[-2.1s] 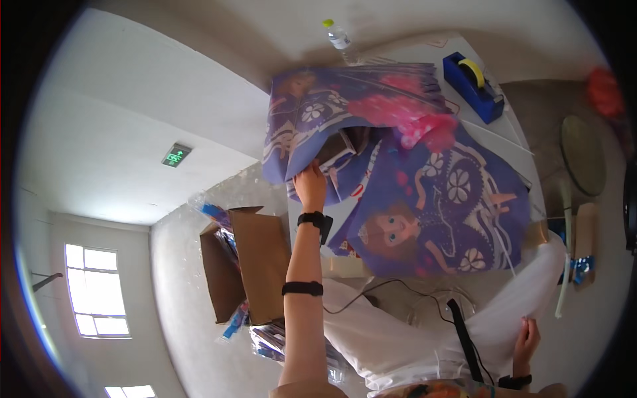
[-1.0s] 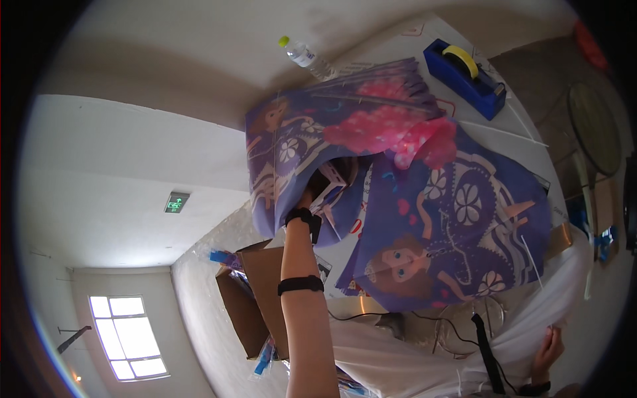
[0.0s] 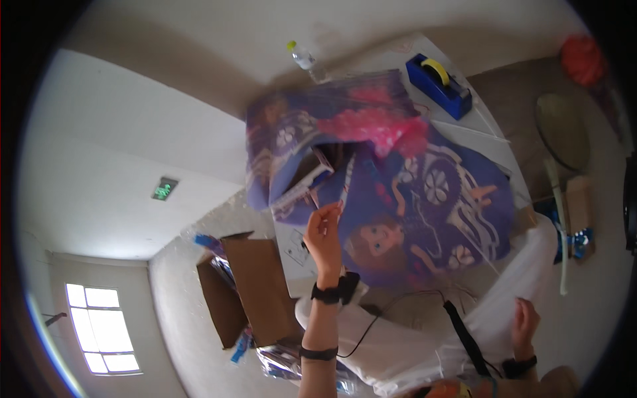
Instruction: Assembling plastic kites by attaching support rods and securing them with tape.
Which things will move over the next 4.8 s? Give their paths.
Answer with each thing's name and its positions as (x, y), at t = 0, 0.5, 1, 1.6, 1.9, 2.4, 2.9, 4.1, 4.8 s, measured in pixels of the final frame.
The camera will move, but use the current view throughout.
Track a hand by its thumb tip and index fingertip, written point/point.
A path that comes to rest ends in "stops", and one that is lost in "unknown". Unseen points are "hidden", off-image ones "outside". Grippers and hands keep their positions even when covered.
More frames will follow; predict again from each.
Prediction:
short thin white rod: (320, 211) (404, 343) (410, 344) (395, 238) (391, 232) stops
left hand: (332, 212)/(329, 204) (356, 327)/(360, 317) (371, 337)/(374, 329) (379, 267)/(369, 251) (374, 257)/(361, 240) stops
right hand: (520, 305)/(518, 299) (489, 349)/(479, 342) (493, 352)/(484, 344) (428, 226)/(426, 225) (427, 218)/(426, 218) (421, 221)/(419, 217) (410, 225)/(411, 224) (419, 221)/(415, 222) (417, 221)/(417, 220)

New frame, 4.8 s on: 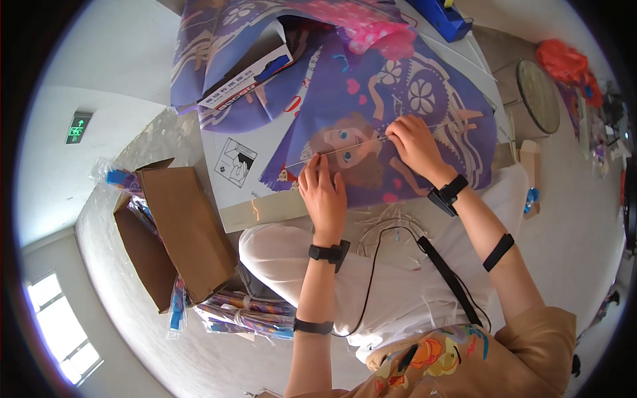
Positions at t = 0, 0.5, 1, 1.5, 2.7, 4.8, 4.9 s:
short thin white rod: (363, 143) (362, 143) (357, 144) (373, 137) hidden (378, 141) (378, 141)
long clear tape strip: hidden hidden hidden hidden (458, 16) (389, 136) (387, 137)
left hand: (337, 175)/(324, 157) (335, 175)/(323, 157) (334, 176)/(323, 157) (379, 206)/(369, 175) (451, 28)/(457, 34) (261, 172)/(261, 173) (263, 172)/(263, 173)
right hand: (393, 136)/(394, 134) (384, 138)/(386, 137) (382, 140)/(385, 138) (424, 152)/(425, 139) (459, 8)/(460, 19) (480, 132)/(481, 127) (480, 132)/(481, 128)

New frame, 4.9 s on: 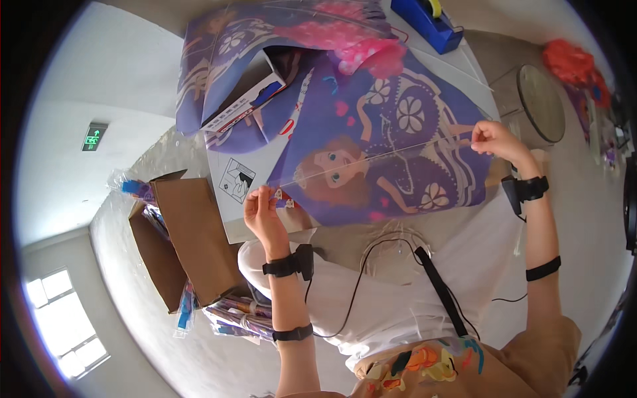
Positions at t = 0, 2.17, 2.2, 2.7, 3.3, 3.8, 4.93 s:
purple princess kite: (384, 147) (384, 147) (384, 147) (384, 147) (384, 147) (383, 148) (400, 226)
long clear tape strip: (374, 157) (375, 157) (373, 157) (373, 158) (360, 161) (351, 164) hidden
left hand: (260, 190)/(260, 191) (278, 186)/(277, 191) (278, 186)/(277, 191) (278, 185)/(276, 193) (282, 184)/(280, 191) (281, 186)/(279, 193) (340, 392)/outside
right hand: (473, 147)/(474, 142) (461, 132)/(468, 126) (460, 132)/(467, 127) (457, 131)/(467, 127) (427, 130)/(429, 126) (371, 145)/(360, 142) (377, 391)/(311, 396)

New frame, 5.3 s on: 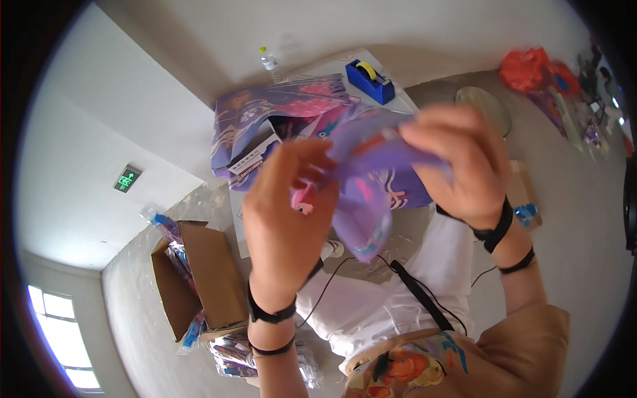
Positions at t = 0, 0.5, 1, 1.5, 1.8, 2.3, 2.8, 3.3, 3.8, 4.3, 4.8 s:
purple princess kite: (368, 174) (346, 205) (339, 220) (341, 226) (340, 227) (341, 227) (342, 223) (335, 219) (336, 222) (334, 220) (333, 217)
short clear tape piece: hidden hidden hidden hidden hidden hidden hidden hidden (386, 80) (394, 84) (400, 123)
left hand: (328, 181)/(323, 150) (347, 260)/(351, 253) (366, 270)/(375, 262) (380, 267)/(383, 265) (382, 267)/(384, 266) (385, 266)/(387, 265) (397, 280)/(393, 272) (400, 285)/(398, 281) (402, 285)/(401, 283) (401, 284)/(399, 280) (398, 267)/(403, 267)
right hand: (400, 150)/(404, 133) (406, 261)/(407, 228) (401, 265)/(389, 234) (402, 288)/(398, 284) (399, 282)/(398, 278) (399, 275)/(399, 271) (401, 264)/(397, 249) (399, 96)/(404, 89) (384, 80)/(390, 86) (395, 85)/(398, 90) (408, 116)/(406, 119)

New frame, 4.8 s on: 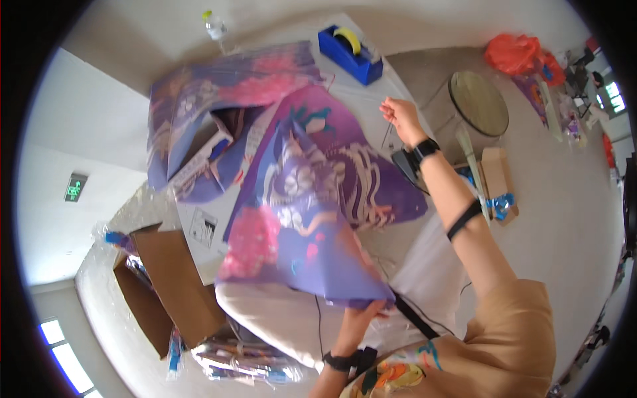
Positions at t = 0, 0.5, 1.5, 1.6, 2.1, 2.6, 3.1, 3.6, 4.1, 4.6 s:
purple princess kite: (299, 224) (310, 226) (310, 227) (310, 227) (303, 225) (299, 228) (300, 232) (300, 226) (301, 231) (317, 280)
short clear tape piece: (383, 103) (397, 304) (393, 302) (392, 302) (389, 302) (385, 302) (389, 299) hidden hidden hidden
left hand: (383, 297)/(388, 294) (385, 284)/(386, 276) (387, 288)/(383, 278) (391, 290)/(385, 280) (383, 286)/(375, 278) (378, 286)/(372, 281) (381, 290)/(374, 279) (370, 288)/(367, 282) (369, 309)/(363, 300) (380, 374)/(374, 375)
right hand: (394, 95)/(391, 98) (405, 308)/(404, 299) (396, 302)/(411, 296) (396, 303)/(410, 296) (413, 305)/(414, 306) (394, 306)/(386, 312) (393, 299)/(387, 306) (385, 295)/(386, 297) (373, 275)/(370, 255) (419, 276)/(428, 250)

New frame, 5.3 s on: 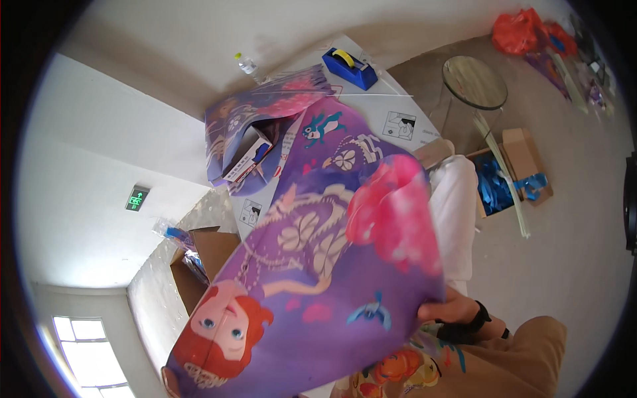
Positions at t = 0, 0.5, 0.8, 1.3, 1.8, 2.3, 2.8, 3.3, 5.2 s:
purple princess kite: (318, 274) (290, 237) (327, 184) (341, 171) stops
long white support rods: (376, 96) (376, 96) (376, 96) (382, 87) (388, 79) (393, 93) (403, 161) (349, 188) (402, 202)
left hand: (194, 347)/(193, 337) (204, 154)/(204, 165) (254, 124)/(256, 133) (293, 160)/(290, 143) (324, 228)/(313, 203) (328, 200)/(318, 177) (407, 185)/(408, 178) (358, 195)/(365, 189) (272, 138)/(266, 134)
right hand: (423, 298)/(400, 290) (368, 194)/(343, 193) (367, 94)/(360, 93) (417, 140)/(419, 114) (401, 97)/(400, 90) (416, 113)/(416, 112) (463, 230)/(458, 228) (443, 240)/(438, 237) (432, 228)/(434, 228)

